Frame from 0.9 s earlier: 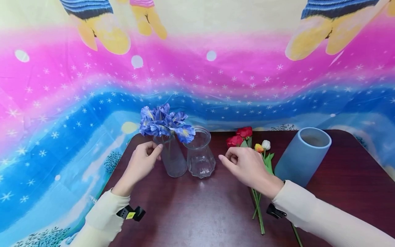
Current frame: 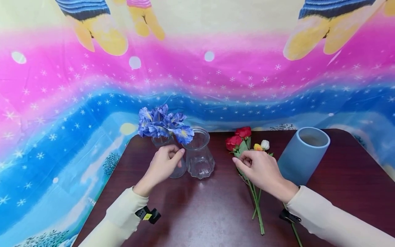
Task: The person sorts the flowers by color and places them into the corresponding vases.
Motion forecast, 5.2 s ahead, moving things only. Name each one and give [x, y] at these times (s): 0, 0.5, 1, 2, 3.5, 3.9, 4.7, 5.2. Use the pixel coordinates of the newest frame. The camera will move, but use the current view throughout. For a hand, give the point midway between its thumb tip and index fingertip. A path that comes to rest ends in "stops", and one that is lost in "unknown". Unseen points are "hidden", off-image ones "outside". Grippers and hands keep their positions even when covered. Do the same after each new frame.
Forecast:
small red rose: [237, 151] [237, 151] [237, 151] [237, 151] [236, 161] [235, 158] [240, 144] [255, 130]
right hand: [239, 164] [247, 168] [251, 171] [254, 188] [255, 184] [252, 182] [250, 167] [256, 153]

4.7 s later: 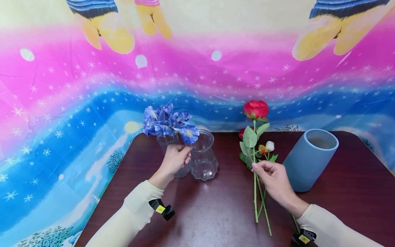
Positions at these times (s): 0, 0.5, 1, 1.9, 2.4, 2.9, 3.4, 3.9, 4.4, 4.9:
small red rose: [254, 145] [272, 132] [290, 126] [288, 109] [265, 104] [243, 108] [224, 114] [215, 116] [209, 118] [209, 129]
right hand: [256, 168] [263, 155] [267, 145] [256, 123] [240, 115] [224, 119] [213, 129] [207, 133] [203, 137] [208, 140]

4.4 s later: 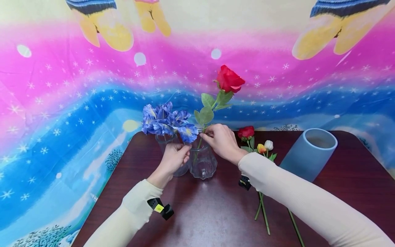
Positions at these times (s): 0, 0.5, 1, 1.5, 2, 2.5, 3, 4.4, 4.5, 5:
small red rose: [208, 117] [209, 128] stops
right hand: [203, 136] [207, 139] [208, 137] [207, 131] [215, 133] [225, 141] [240, 148] [256, 169] [257, 172] [260, 180]

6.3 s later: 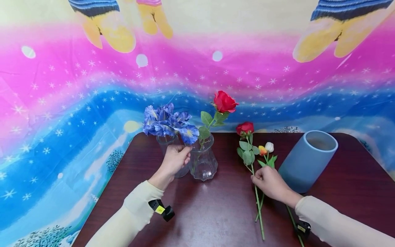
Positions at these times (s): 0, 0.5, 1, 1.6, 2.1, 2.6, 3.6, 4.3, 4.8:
large red rose: [251, 160] [252, 152] [254, 147] [266, 133] [277, 123] [283, 113] [269, 102] [243, 111] [234, 118]
right hand: [260, 181] [256, 177] [255, 171] [259, 153] [265, 136] [267, 126] [250, 115] [231, 124] [222, 131]

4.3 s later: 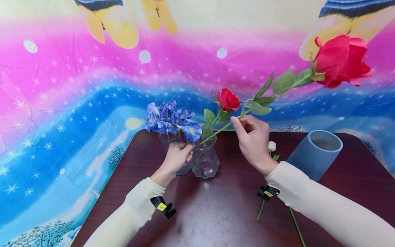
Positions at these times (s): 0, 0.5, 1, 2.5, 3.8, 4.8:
large red rose: [253, 108] [242, 115] [230, 120] [219, 122] [219, 129] [222, 133]
right hand: [235, 122] [226, 129] [218, 134] [213, 142] [216, 143] [218, 148]

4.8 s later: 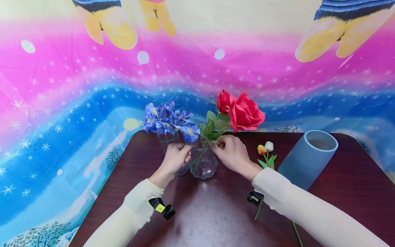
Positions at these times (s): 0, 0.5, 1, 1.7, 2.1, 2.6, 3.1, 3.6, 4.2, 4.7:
left hand: [193, 151] [192, 151] [193, 154] [196, 157] [203, 162] [209, 165] [215, 166] [219, 166] [228, 168] [239, 175]
right hand: [216, 149] [217, 151] [224, 153] [232, 157] [239, 156] [251, 150] [269, 136] [296, 121] [323, 122] [326, 133]

